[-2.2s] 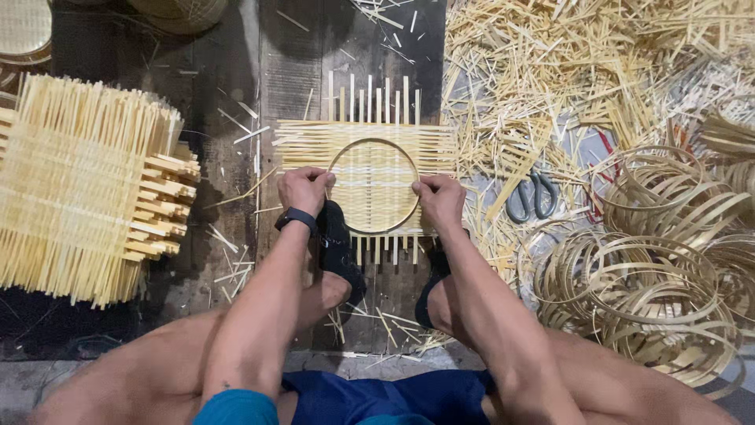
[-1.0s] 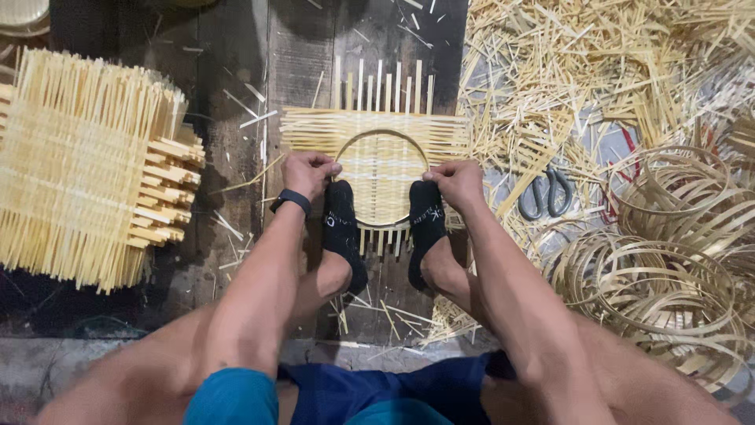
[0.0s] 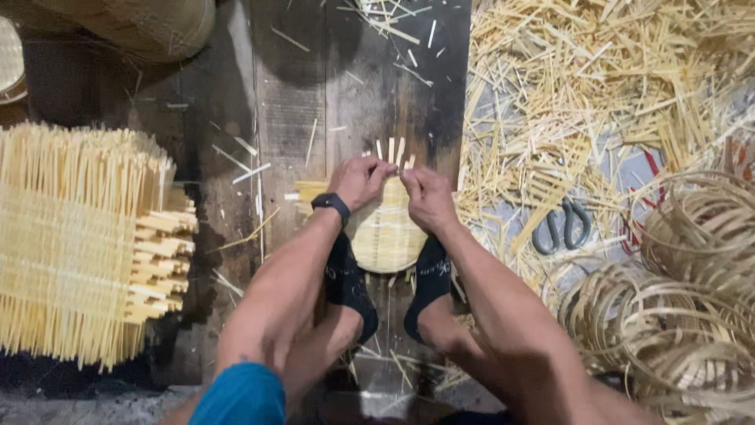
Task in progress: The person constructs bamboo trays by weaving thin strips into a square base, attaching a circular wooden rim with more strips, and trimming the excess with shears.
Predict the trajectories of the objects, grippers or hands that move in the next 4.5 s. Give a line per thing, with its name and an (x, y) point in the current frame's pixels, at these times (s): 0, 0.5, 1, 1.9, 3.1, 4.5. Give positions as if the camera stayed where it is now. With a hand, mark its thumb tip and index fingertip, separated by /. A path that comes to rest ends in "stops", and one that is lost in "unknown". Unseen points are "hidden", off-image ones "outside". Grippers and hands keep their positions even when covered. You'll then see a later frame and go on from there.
woven bamboo mat: (385, 224) (385, 227) (373, 241) (370, 226) (412, 233) (402, 233)
round wooden mold: hidden hidden (374, 236) (369, 224) (411, 227) (402, 233)
metal shears: (559, 213) (559, 213) (539, 219) (581, 151) (462, 214) hidden
left hand: (390, 170)/(385, 174) (402, 201)/(380, 175) (353, 288)/(362, 276) (405, 234)/(362, 200) (421, 261)/(433, 229) (422, 261)/(390, 216)
right hand: (405, 178)/(405, 179) (535, 153)/(529, 161) (529, 240)/(546, 222) (564, 179)/(573, 186) (476, 232)/(493, 216) (477, 228)/(490, 214)

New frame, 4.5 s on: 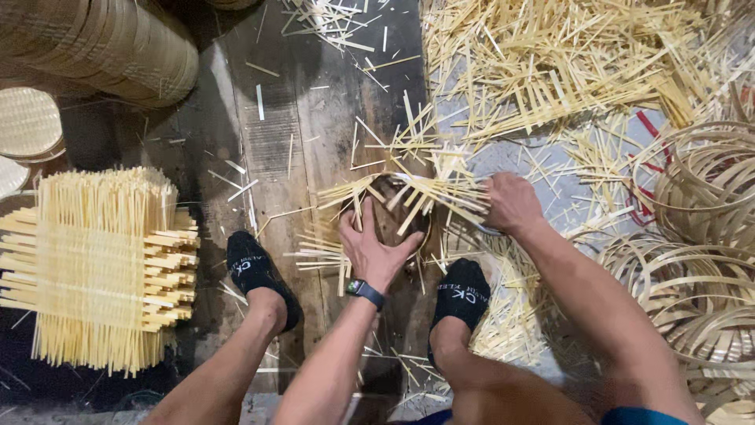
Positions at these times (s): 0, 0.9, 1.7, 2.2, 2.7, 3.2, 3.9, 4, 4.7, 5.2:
bamboo rim hoop: hidden hidden (387, 226) (380, 227) (382, 230) (397, 238) (399, 238) (397, 233) (392, 221) (383, 213)
round wooden mold: (387, 215) (387, 225) (387, 225) (380, 226) (382, 230) (396, 238) (397, 238) (395, 233) (390, 218) (399, 212)
metal shears: hidden (421, 183) (447, 206) (443, 201) (458, 196) (513, 159) stops
left hand: (412, 241)/(372, 200) (411, 241)/(380, 194) (411, 244)/(394, 196) (403, 256)/(405, 208) (390, 264)/(415, 225) (386, 198)/(377, 188) (364, 199)/(358, 193) (355, 219)/(353, 218) (377, 254)/(382, 253) (372, 235)/(361, 207)
right hand: (472, 205)/(485, 190) (474, 193)/(481, 191) (468, 195)/(477, 193) (465, 203)/(478, 202) (475, 200)/(485, 191) (475, 215)/(490, 195) (437, 232)/(448, 227) (437, 238)/(444, 238) (423, 242)/(426, 249) (388, 234)/(431, 191)

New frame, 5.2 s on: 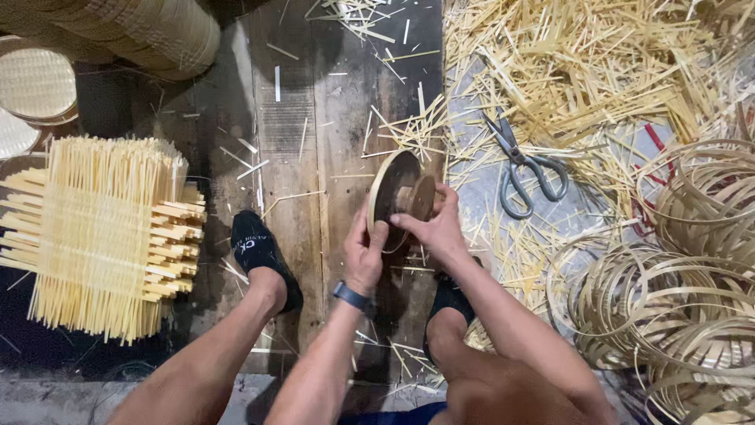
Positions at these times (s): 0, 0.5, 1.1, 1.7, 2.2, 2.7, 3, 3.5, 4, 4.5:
woven bamboo mat: (389, 201) (360, 208) (304, 122) (262, 48) (281, 42) stops
bamboo rim hoop: (392, 201) (360, 207) (303, 121) (261, 48) (281, 42) stops
round wooden mold: (408, 201) (451, 226) (393, 217) (392, 217) (392, 201) (392, 207) (387, 209) (391, 207) hidden hidden
woven bamboo mat: hidden hidden hidden (66, 224) (66, 224) (68, 233) (71, 243) (13, 236) (375, 199) (390, 200)
left hand: (380, 222)/(370, 194) (320, 182)/(318, 186) (314, 183)/(320, 161) (279, 113)/(272, 85) (165, 226)/(151, 197) (154, 214)/(156, 201) (164, 210)/(167, 204) (45, 206)/(24, 187) (425, 273)/(435, 261) (380, 229)/(355, 201)
right hand: (395, 223)/(439, 183) (477, 230)/(453, 224) (427, 246)/(420, 241) (430, 245)/(424, 248) (407, 240)/(404, 258) (414, 251)/(411, 264) (414, 253)/(410, 265) (421, 247)/(413, 257) (479, 222)/(470, 226) (438, 233)/(454, 210)

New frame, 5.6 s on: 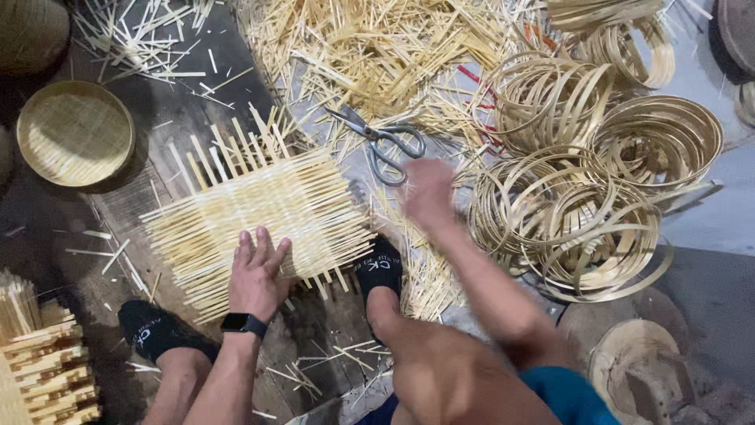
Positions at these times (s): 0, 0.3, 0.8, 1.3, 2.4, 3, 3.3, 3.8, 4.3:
bamboo rim hoop: hidden (477, 211) (322, 239) (291, 249) (281, 253) (272, 234) (271, 232) (279, 234) (276, 240)
left hand: (292, 280)/(288, 240) (292, 273)/(283, 232) (243, 213)/(281, 211) (212, 227)/(228, 249) (195, 242)/(209, 244) (221, 251)/(215, 245) (225, 247)/(219, 243) (234, 250)/(225, 246) (235, 253)/(226, 252)
right hand: (396, 190)/(407, 171) (477, 163)/(480, 162) (377, 297)/(361, 297) (361, 199)/(341, 211) (336, 217)/(339, 212) (310, 208)/(313, 195) (308, 207)/(312, 197) (311, 207)/(314, 197) (305, 211)/(311, 202)

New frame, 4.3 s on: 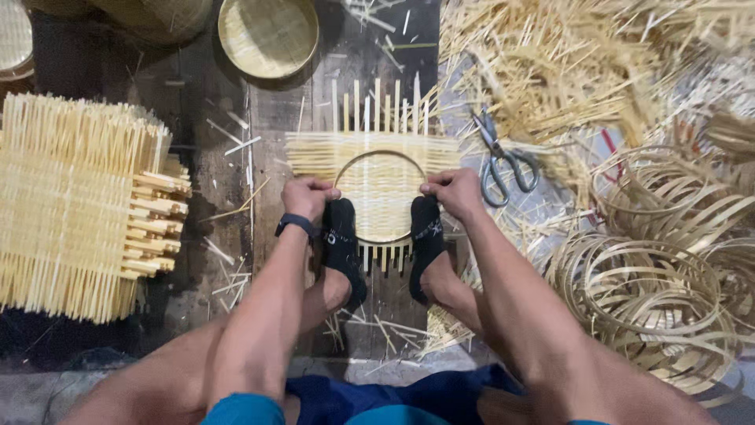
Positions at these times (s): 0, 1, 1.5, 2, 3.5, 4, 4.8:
round wooden mold: hidden hidden hidden hidden (386, 175) (383, 182) (387, 190)
metal shears: (499, 156) (499, 156) (499, 156) (499, 156) (476, 222) (439, 188) (452, 182)
left hand: (338, 192)/(330, 187) (383, 142)/(383, 138) (382, 143)/(378, 145) (381, 143)/(366, 144) (401, 204)/(389, 153) (400, 202)/(381, 165) (402, 219)/(408, 180)
right hand: (423, 186)/(429, 180) (357, 233)/(356, 197) (388, 160)/(394, 150) (414, 137)/(411, 142) (462, 234)/(475, 229) (446, 201)/(461, 190) (462, 193)/(471, 184)

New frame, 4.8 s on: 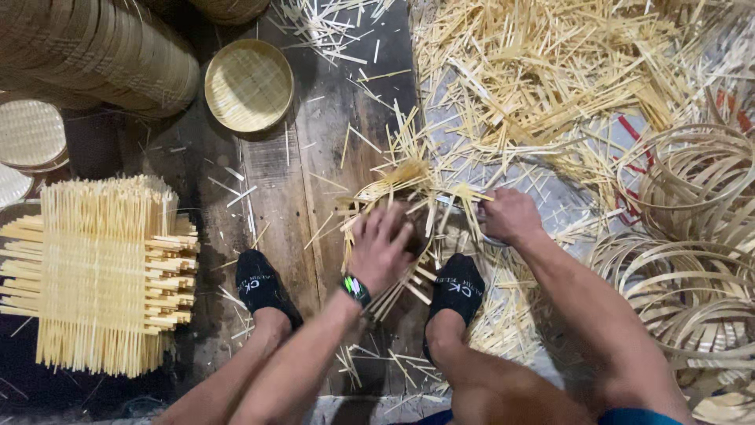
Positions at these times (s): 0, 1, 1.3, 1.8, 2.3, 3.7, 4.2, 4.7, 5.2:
metal shears: (462, 209) (449, 209) (466, 219) (440, 203) (464, 213) (460, 215) (525, 232) (508, 180) (503, 181)
bamboo rim hoop: hidden hidden hidden (383, 227) (385, 229) (386, 238) (389, 235) stops
left hand: (408, 257)/(407, 218) (396, 263)/(402, 223) (401, 259)/(394, 216) (408, 243)/(374, 199) (403, 259)/(395, 207) (387, 281)/(413, 231) (373, 209)/(350, 188) (395, 211)/(381, 197) (393, 208)/(378, 192)
right hand: (478, 218)/(489, 206) (468, 219)/(475, 195) (470, 217)/(468, 207) (455, 216)/(461, 206) (466, 216)/(474, 212) (467, 211)/(475, 206) (521, 240)/(524, 241) (508, 209)/(535, 197) (426, 224)/(432, 224)

